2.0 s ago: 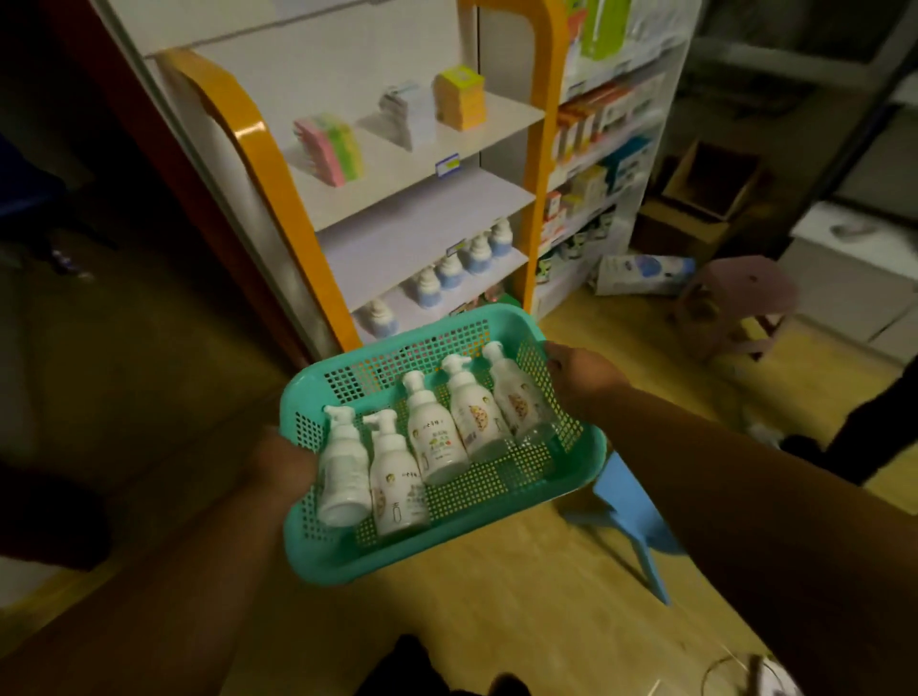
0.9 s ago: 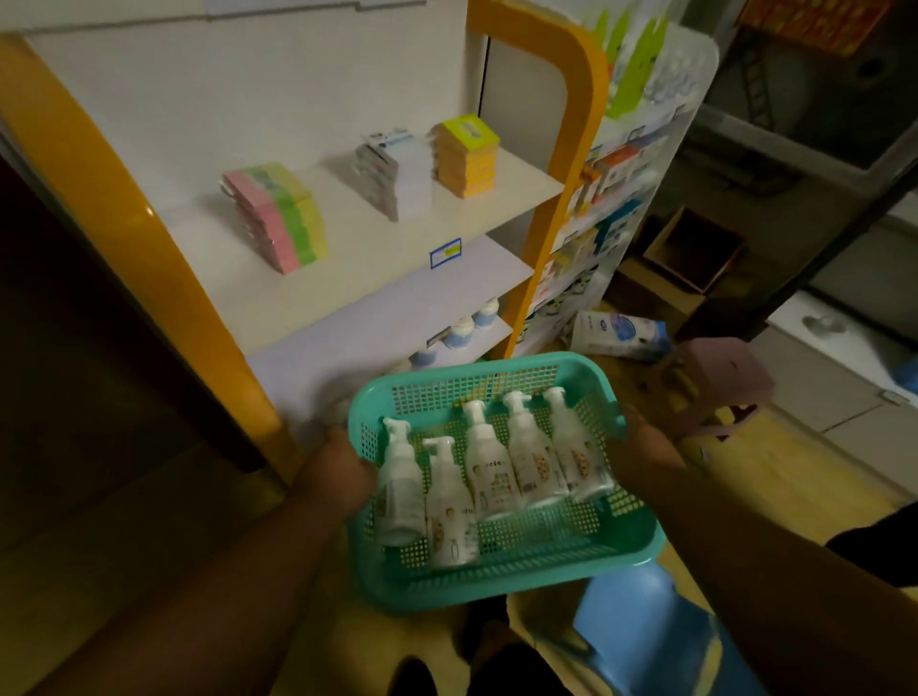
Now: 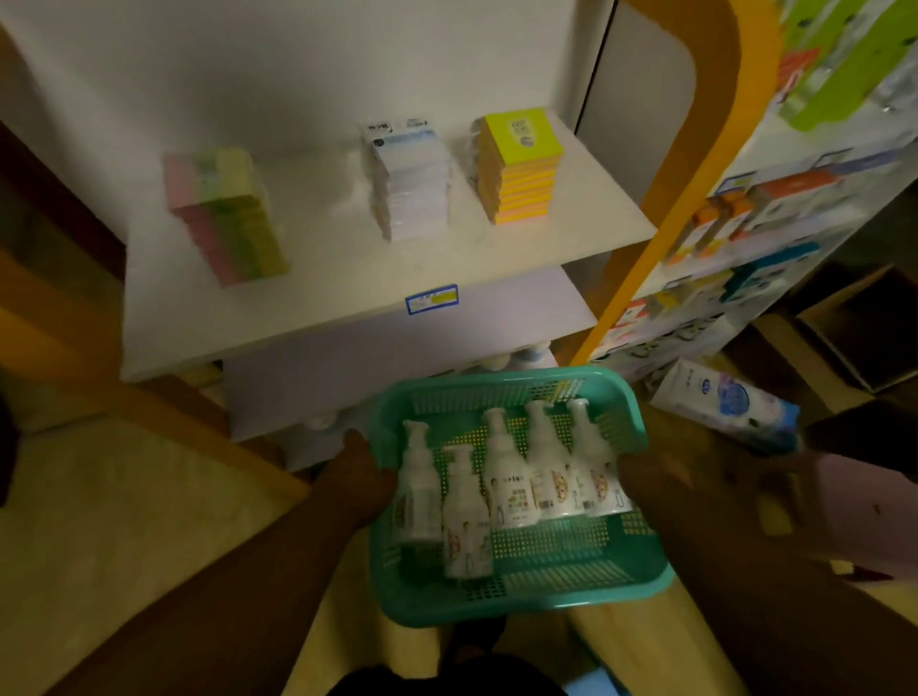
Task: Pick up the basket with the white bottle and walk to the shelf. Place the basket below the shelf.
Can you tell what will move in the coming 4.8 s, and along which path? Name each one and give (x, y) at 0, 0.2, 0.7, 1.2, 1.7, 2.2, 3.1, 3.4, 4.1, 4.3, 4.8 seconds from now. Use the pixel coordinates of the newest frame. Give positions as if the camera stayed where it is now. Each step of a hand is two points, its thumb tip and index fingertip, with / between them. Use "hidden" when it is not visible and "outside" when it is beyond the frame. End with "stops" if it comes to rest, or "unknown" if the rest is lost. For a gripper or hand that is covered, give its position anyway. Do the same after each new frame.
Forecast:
teal plastic basket: (516, 495) (515, 502) (477, 562) (493, 533) (469, 554) (458, 534) stops
white pump bottle: (417, 488) (414, 494) (378, 552) (396, 566) (408, 581) (414, 557) (407, 536) (408, 536) (413, 533) stops
white pump bottle: (466, 519) (464, 527) (428, 595) (456, 577) (446, 588) (441, 559) stops
white pump bottle: (508, 475) (505, 479) (472, 527) (475, 517) (465, 549) (455, 532) stops
left hand: (391, 466)/(362, 442) (385, 473)/(362, 456) (340, 522)/(319, 507) (373, 569)/(339, 566) (388, 588)/(366, 579) (401, 560)/(383, 553) (425, 546)/(400, 538) (424, 550)/(397, 548) (424, 544)/(398, 542) (425, 536)/(405, 528) (413, 520)/(396, 518)

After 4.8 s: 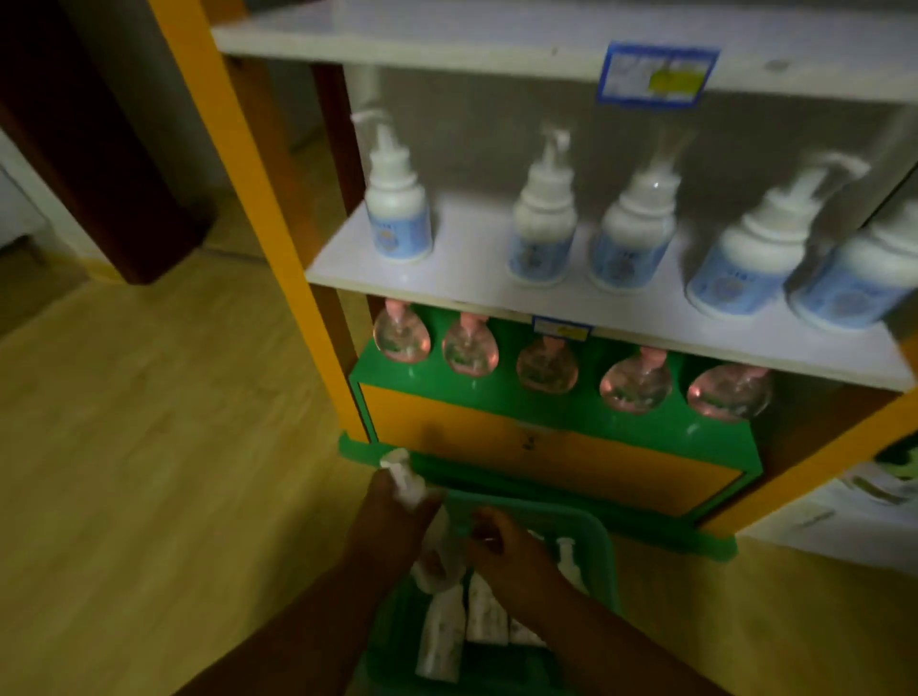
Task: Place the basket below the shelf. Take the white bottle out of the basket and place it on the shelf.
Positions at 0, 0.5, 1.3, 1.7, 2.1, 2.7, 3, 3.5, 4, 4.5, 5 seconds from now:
white pump bottle: (426, 528) (443, 364) (389, 56) outside outside outside outside outside outside outside outside
left hand: (436, 496)/(412, 474) (441, 299)/(413, 279) (354, 255)/(350, 153) (370, 150)/(325, 40) (366, 77)/outside outside outside outside outside outside (325, 94)/(284, 17)
right hand: (453, 539)/(459, 516) (417, 440)/(466, 340) (396, 192)/(396, 136) (434, 69)/(411, 49) outside outside outside outside outside outside (407, 134)/(457, 35)

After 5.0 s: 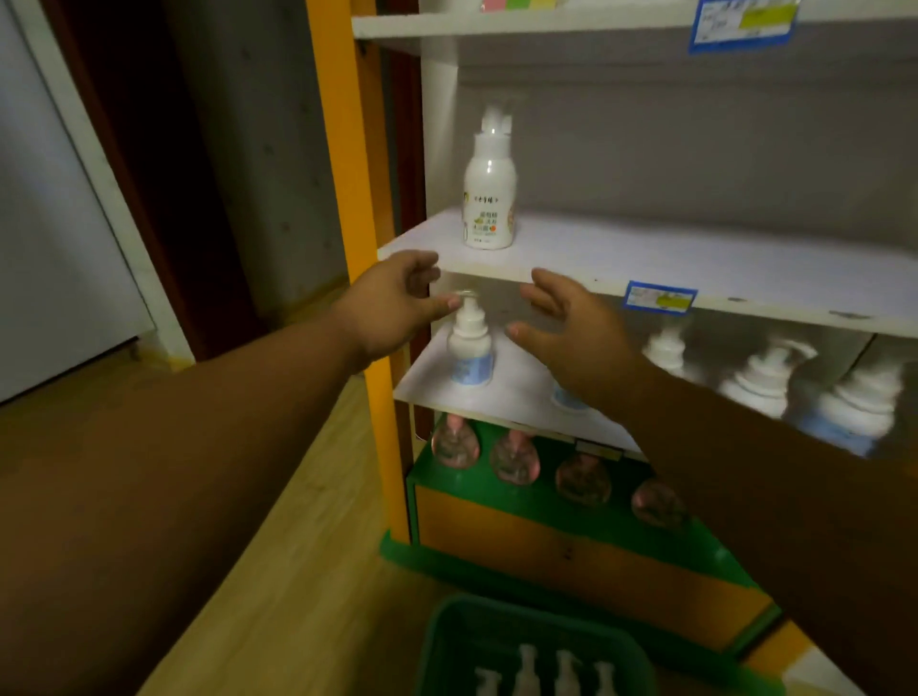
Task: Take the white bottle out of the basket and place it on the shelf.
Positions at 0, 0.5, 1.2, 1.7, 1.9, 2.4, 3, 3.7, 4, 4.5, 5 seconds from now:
white pump bottle: (488, 683) (488, 683) (488, 683) outside outside (479, 691) (493, 574) (544, 365) (582, 274) (611, 221) (590, 198)
left hand: (460, 302)/(433, 253) (481, 522)/(461, 487) (500, 634)/(482, 610) outside outside (488, 694)/(482, 674) (498, 576)/(477, 530) (528, 412)/(539, 403) (568, 334)/(552, 308) (599, 278)/(612, 248) (575, 249)/(576, 224)
right hand: (508, 327)/(537, 269) (501, 550)/(522, 499) (497, 692)/(519, 662) outside outside (479, 673)/(476, 645) (487, 637)/(490, 600) (527, 441)/(532, 395) (542, 371)/(598, 310) (626, 286)/(630, 251) (598, 248)/(609, 230)

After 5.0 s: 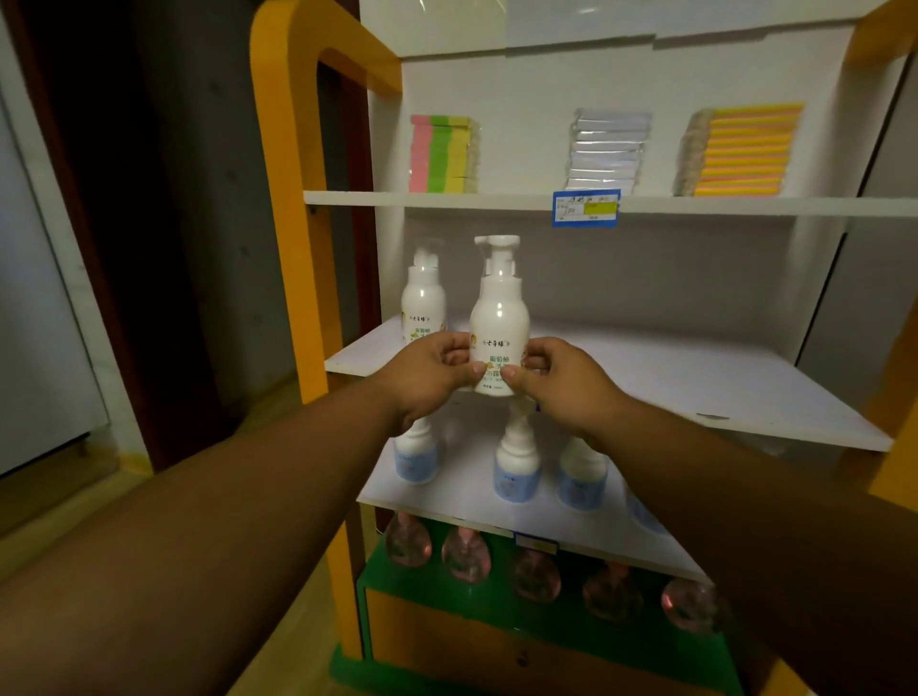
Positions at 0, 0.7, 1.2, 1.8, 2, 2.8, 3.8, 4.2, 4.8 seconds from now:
white pump bottle: (498, 324) (507, 314) stops
left hand: (484, 369)/(487, 347) (488, 343)/(494, 333) (497, 342)/(502, 334) (497, 344)/(499, 332) (493, 350)/(483, 326) (470, 592)/(443, 532) outside outside outside
right hand: (502, 368)/(515, 350) (506, 350)/(509, 339) (515, 350)/(518, 339) (515, 350)/(521, 337) (527, 341)/(546, 324) (502, 610)/(519, 549) outside outside outside

